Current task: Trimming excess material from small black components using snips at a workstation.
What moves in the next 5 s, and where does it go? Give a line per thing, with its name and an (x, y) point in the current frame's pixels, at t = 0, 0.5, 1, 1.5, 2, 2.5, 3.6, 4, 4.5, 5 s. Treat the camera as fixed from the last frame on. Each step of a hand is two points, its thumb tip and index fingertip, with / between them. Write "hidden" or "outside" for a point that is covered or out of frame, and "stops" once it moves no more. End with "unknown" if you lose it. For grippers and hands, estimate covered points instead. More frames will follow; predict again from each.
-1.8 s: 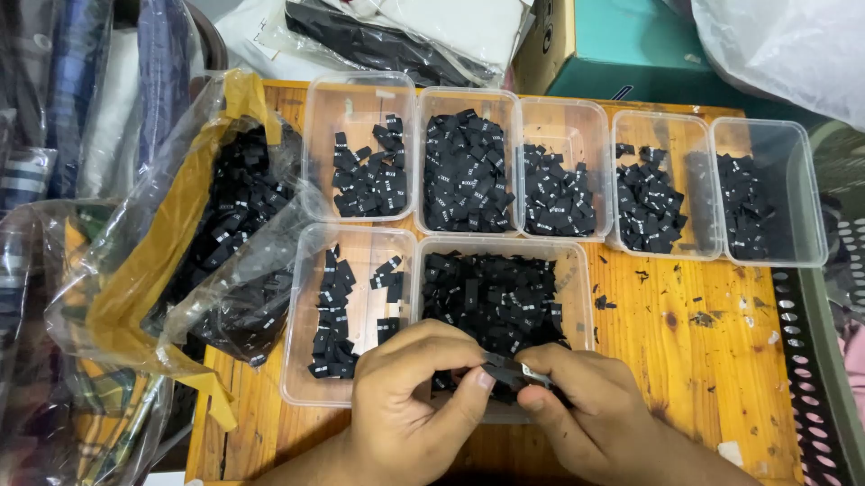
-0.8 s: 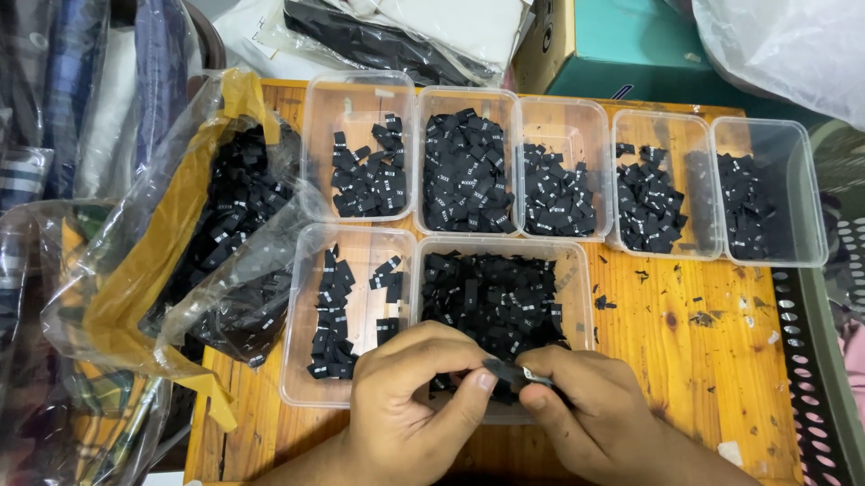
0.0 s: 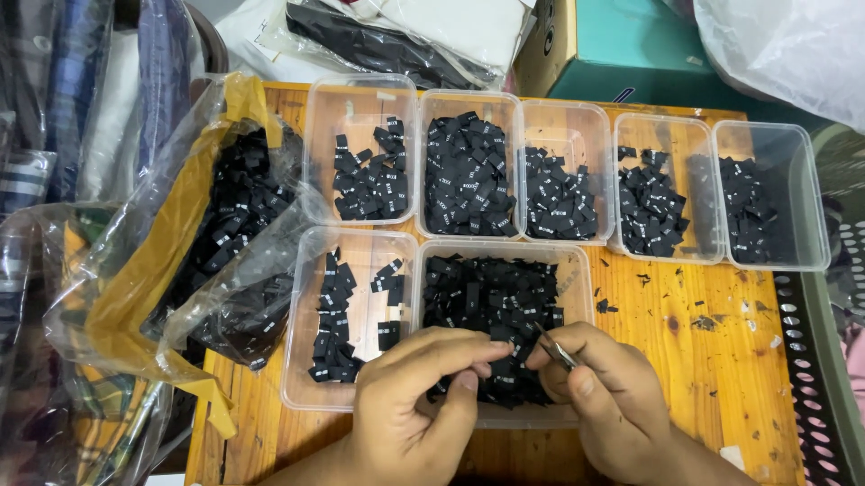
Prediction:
black thread snips: (557, 351) (562, 360) (559, 251) (540, 208) (750, 226) (825, 246) (469, 310) (575, 280) (587, 301) (583, 312)
small black fabric label: hidden hidden (524, 245) (512, 215) (706, 206) hidden hidden hidden hidden hidden
small black fabric label: hidden hidden hidden hidden hidden hidden hidden (507, 304) (501, 352) (505, 368)
left hand: (463, 366)/(503, 344) (473, 371)/(512, 345) (442, 350)/(463, 359) (424, 338)/(448, 342) (453, 355)/(468, 374) (465, 337)/(474, 341) (393, 314)/(373, 325) (460, 340)/(468, 337) (486, 355)/(512, 336) (497, 367)/(500, 363)
right hand: (577, 373)/(529, 366) (537, 383)/(531, 368) (541, 264)/(535, 247) (511, 224)/(516, 232) (713, 224)/(717, 231) (792, 228)/(814, 241) (497, 286)/(502, 303) (505, 315)/(575, 301) (513, 347)/(576, 332) (510, 358)/(567, 342)

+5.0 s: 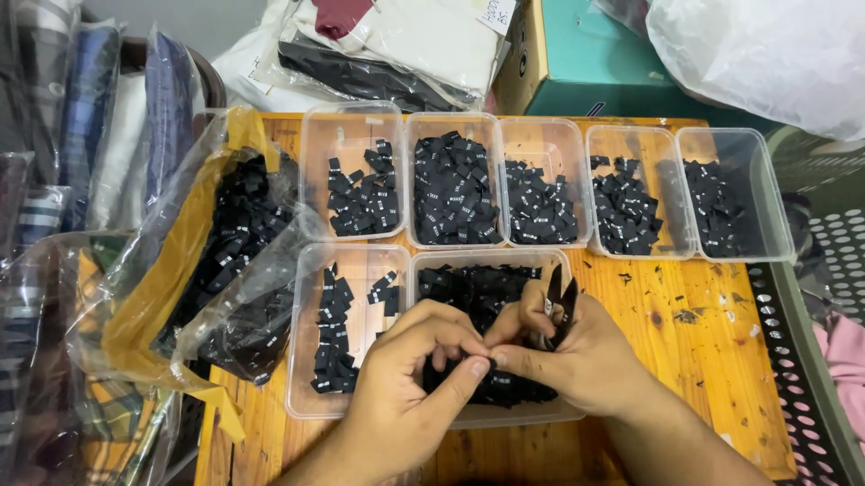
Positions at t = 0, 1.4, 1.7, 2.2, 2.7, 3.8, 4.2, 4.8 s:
black thread snips: (558, 305) (515, 327) (550, 330) (559, 336) (564, 331) (482, 359) stops
small black fabric label: (491, 359) (467, 329) (488, 346) (487, 348) (494, 351) (451, 344) stops
left hand: (482, 358)/(485, 354) (460, 346)/(460, 312) (468, 351)/(457, 309) (483, 357)/(472, 322) (465, 350)/(455, 315) (449, 352)/(451, 343) (452, 356)/(452, 350) (457, 361)/(454, 351)
right hand: (496, 351)/(546, 334) (521, 342)/(505, 331) (504, 354)/(504, 345) (504, 348)/(502, 348) (506, 350)/(508, 348) (482, 382)/(463, 371) (484, 380)/(470, 369) (484, 380)/(476, 376)

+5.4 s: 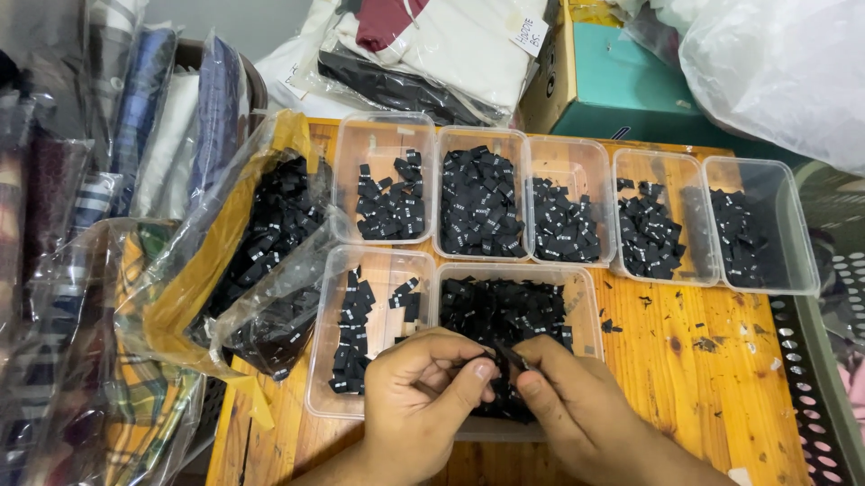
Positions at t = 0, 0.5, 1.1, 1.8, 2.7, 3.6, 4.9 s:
black thread snips: (515, 360) (559, 358) (577, 345) (576, 334) (576, 348) (573, 356) (515, 370)
small black fabric label: (491, 355) (514, 370) (518, 366) (517, 367) (516, 370) (509, 365) (476, 354)
left hand: (489, 365)/(485, 359) (512, 378)/(508, 344) (519, 383)/(508, 346) (518, 381)/(509, 347) (507, 373)/(503, 364) (514, 377)/(512, 357) (475, 359)/(472, 359)
right hand: (522, 380)/(509, 377) (526, 375)/(506, 362) (538, 359)/(520, 356) (541, 354)/(544, 371) (532, 368)/(526, 351) (524, 368)/(519, 367) (516, 389)/(498, 379)

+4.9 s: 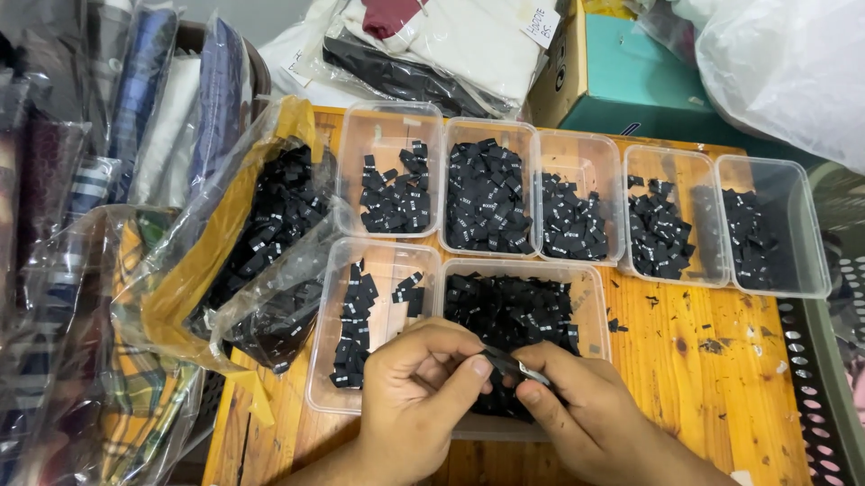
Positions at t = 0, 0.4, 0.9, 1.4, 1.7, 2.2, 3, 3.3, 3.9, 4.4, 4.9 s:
black thread snips: (523, 370) (522, 371) (521, 371) (523, 372) (523, 373) (523, 373) (554, 354) (556, 352) (536, 330) (551, 287) (643, 296)
large square clear tub of black labels: (524, 346) (524, 346) (524, 346) (524, 346) (524, 346) (524, 346) (524, 346) (524, 346) (524, 346) (523, 374) (540, 369)
small black fabric label: (485, 354) (484, 353) (485, 357) (489, 360) (488, 360) (489, 362) (500, 346) (509, 368) hidden hidden hidden
left hand: (484, 359)/(481, 359) (483, 358)/(481, 359) (484, 360)/(482, 364) (488, 364)/(485, 368) (488, 361)/(485, 368) (497, 367)/(493, 374) (506, 365)/(499, 326) (523, 378)/(522, 343) (371, 332)/(352, 317) (353, 347)/(343, 339) (471, 353)/(460, 329)
right hand: (525, 390)/(505, 378) (522, 389)/(504, 378) (523, 392)/(507, 377) (522, 391)/(506, 374) (521, 389)/(506, 373) (520, 390)/(508, 371) (538, 375)/(518, 352) (523, 363)/(525, 368) (494, 339)/(499, 346) (522, 292)/(497, 287) (616, 301)/(656, 336)

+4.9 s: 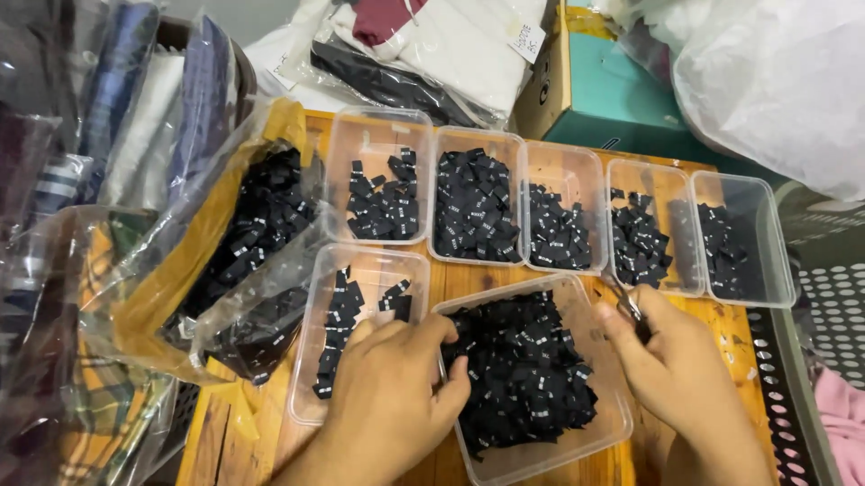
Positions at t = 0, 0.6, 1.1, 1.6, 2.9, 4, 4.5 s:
black thread snips: (629, 305) (642, 313) (634, 315) (675, 313) (663, 376) (822, 291) (645, 328)
large square clear tub of black labels: (530, 378) (527, 366) (518, 359) (507, 357) stops
left hand: (461, 363)/(450, 338) (464, 339)/(478, 319) (453, 321)/(463, 318) (508, 327)/(526, 322) (576, 398)/(581, 375) (527, 349)/(533, 329) (504, 339)/(517, 316)
right hand: (603, 310)/(641, 345) (597, 327)/(611, 342) (591, 339)/(632, 342) (614, 318)/(654, 339) (580, 379)/(632, 387) (776, 296)/(799, 311) (584, 333)/(612, 342)

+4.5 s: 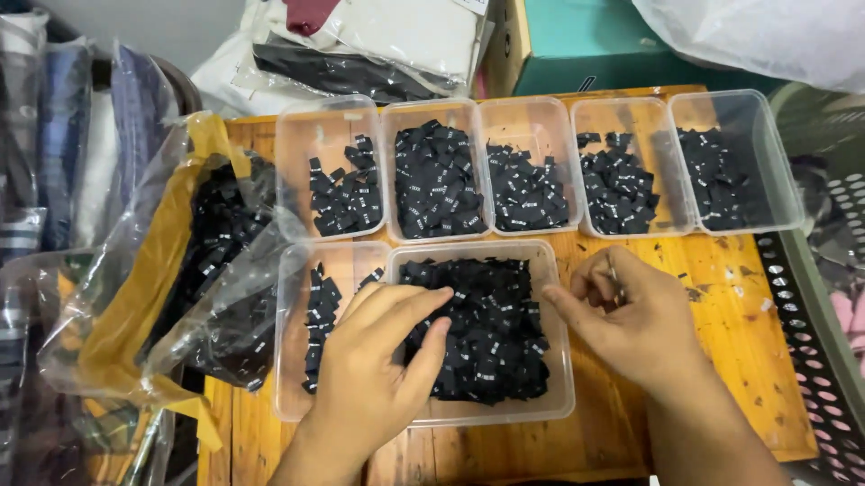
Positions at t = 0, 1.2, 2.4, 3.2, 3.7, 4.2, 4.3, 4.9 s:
black thread snips: (615, 281) (467, 375) (437, 384) (551, 365) (568, 302) (505, 329) stops
left hand: (441, 319)/(451, 294) (392, 309)/(401, 296) (338, 307)/(341, 295) (442, 353)/(437, 313) (444, 345)/(431, 318) (439, 340)/(441, 330) (434, 339)/(438, 325) (432, 338)/(437, 330)
right hand: (552, 296)/(582, 301) (497, 373)/(492, 362) (476, 373)/(470, 380) (474, 338)/(533, 365) (519, 319)/(552, 331) (519, 344)/(502, 331) (515, 344)/(495, 325) (500, 347)/(492, 323)

